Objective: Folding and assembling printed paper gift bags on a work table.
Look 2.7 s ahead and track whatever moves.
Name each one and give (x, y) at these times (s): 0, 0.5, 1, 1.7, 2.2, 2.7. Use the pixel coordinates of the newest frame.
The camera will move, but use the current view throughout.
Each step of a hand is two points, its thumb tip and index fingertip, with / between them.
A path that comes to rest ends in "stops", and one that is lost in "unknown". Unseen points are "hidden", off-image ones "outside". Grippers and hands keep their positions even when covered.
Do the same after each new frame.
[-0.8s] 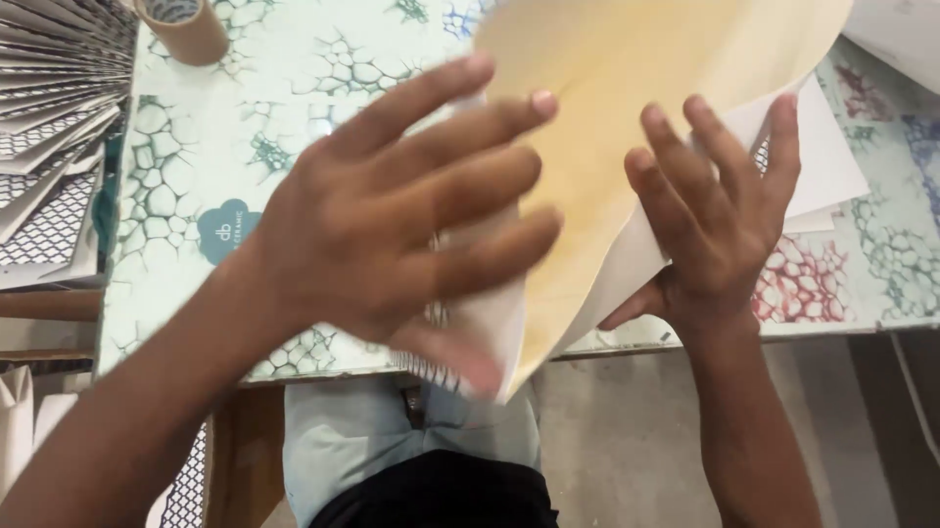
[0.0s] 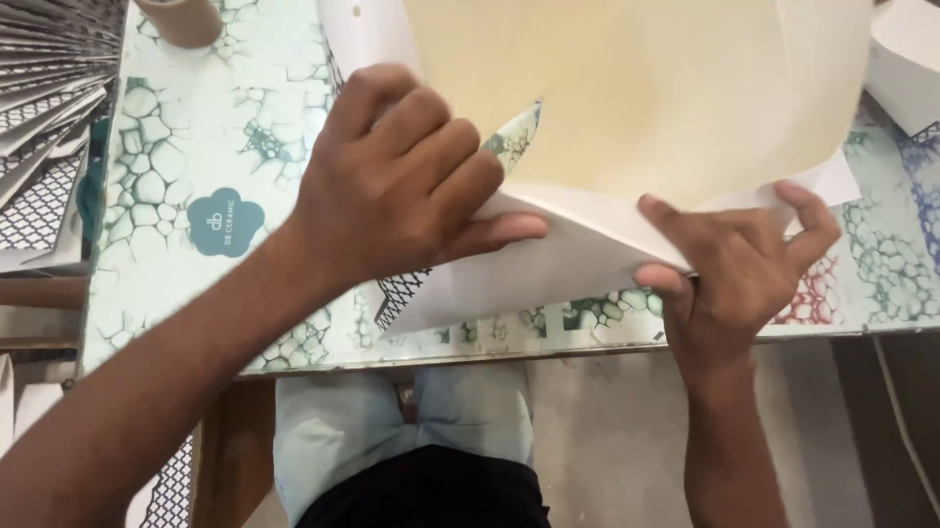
white printed paper gift bag: (602, 139) (485, 153) (577, 137) (418, 122) (344, 126) (289, 219)
left hand: (537, 224)/(468, 171) (494, 307)/(401, 323) (604, 263)/(604, 134) (574, 234)/(565, 185) unknown
right hand: (633, 276)/(654, 205) (568, 233)/(594, 195) (590, 308)/(627, 275) (569, 251)/(601, 181) (580, 114)/(650, 37) (391, 332)/(355, 141)

